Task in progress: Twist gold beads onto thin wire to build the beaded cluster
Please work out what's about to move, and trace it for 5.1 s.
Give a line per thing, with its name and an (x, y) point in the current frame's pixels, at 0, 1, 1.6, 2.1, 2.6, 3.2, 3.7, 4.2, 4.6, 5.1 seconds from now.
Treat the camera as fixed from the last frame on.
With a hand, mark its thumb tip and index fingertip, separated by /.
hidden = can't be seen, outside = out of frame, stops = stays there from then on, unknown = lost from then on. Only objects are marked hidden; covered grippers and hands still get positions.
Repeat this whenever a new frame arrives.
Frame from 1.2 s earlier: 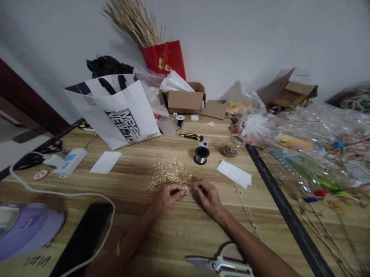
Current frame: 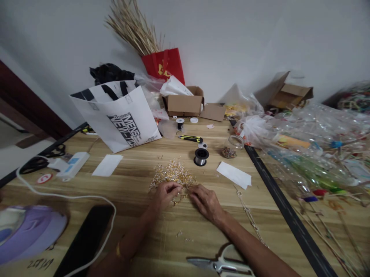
thin wire with gold beads: (181, 197) (188, 199) (190, 197) (188, 197) stops
left hand: (182, 188)/(182, 192) (188, 201)/(189, 203) (188, 197)/(188, 199) (187, 197)/(188, 199) (188, 198)/(186, 197) (186, 197)/(185, 196) (186, 198)/(187, 195) (185, 198)/(187, 200) stops

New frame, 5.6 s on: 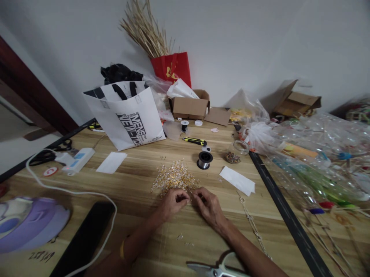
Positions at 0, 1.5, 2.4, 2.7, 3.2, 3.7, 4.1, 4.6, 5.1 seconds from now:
right hand: (195, 195)/(194, 199) (193, 199)/(189, 201) (193, 200)/(192, 204) (192, 201)/(193, 206) (192, 200)/(193, 205) (192, 199)/(192, 202) stops

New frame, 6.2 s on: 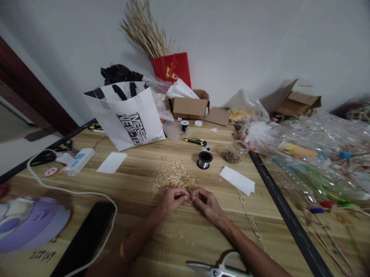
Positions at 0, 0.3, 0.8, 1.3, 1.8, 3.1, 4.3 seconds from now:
left hand: (190, 198)/(190, 200) (190, 198)/(189, 192) (189, 199)/(188, 198) (187, 198)/(186, 203) (187, 198)/(188, 201) stops

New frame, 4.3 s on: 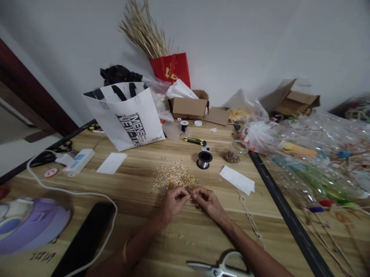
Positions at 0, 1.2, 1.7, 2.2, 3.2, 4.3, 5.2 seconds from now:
left hand: (189, 197)/(189, 200) (187, 190)/(184, 193) (188, 191)/(184, 194) (188, 190)/(185, 194) (186, 191)/(185, 195) (191, 204)/(189, 198) (188, 205)/(190, 207)
right hand: (193, 195)/(193, 198) (193, 199)/(187, 192) (191, 199)/(187, 196) (194, 198)/(190, 202) (189, 199)/(188, 201) (191, 196)/(193, 201) (191, 198)/(193, 204)

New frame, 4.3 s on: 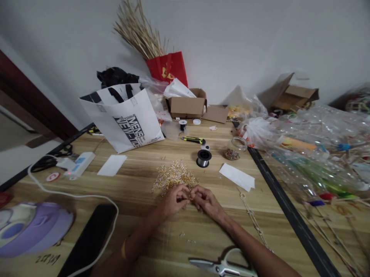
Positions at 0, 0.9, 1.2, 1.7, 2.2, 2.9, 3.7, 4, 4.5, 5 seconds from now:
thin wire with gold beads: (191, 198) (191, 201) (191, 204) (184, 207) (184, 208) (184, 208) (185, 207) (185, 206) (186, 204) (193, 201)
left hand: (191, 203)/(189, 197) (189, 204)/(190, 206) (191, 208)/(191, 212) (176, 184)/(177, 186) (178, 192)/(179, 196) (180, 195)/(180, 199) (182, 192)/(183, 194) (184, 192)/(186, 195) (185, 192)/(187, 195) (193, 202)/(194, 205)

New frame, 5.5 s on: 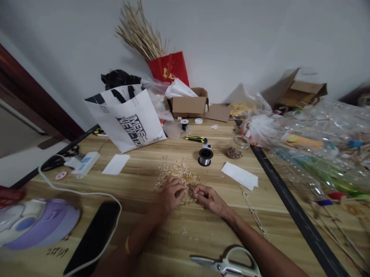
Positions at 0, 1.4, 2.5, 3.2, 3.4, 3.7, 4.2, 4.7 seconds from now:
left hand: (186, 190)/(188, 193) (180, 186)/(180, 186) (184, 191)/(183, 196) (183, 189)/(184, 192) (183, 189)/(183, 193) (181, 191)/(182, 195) (179, 187)/(184, 189) (183, 193)/(182, 197)

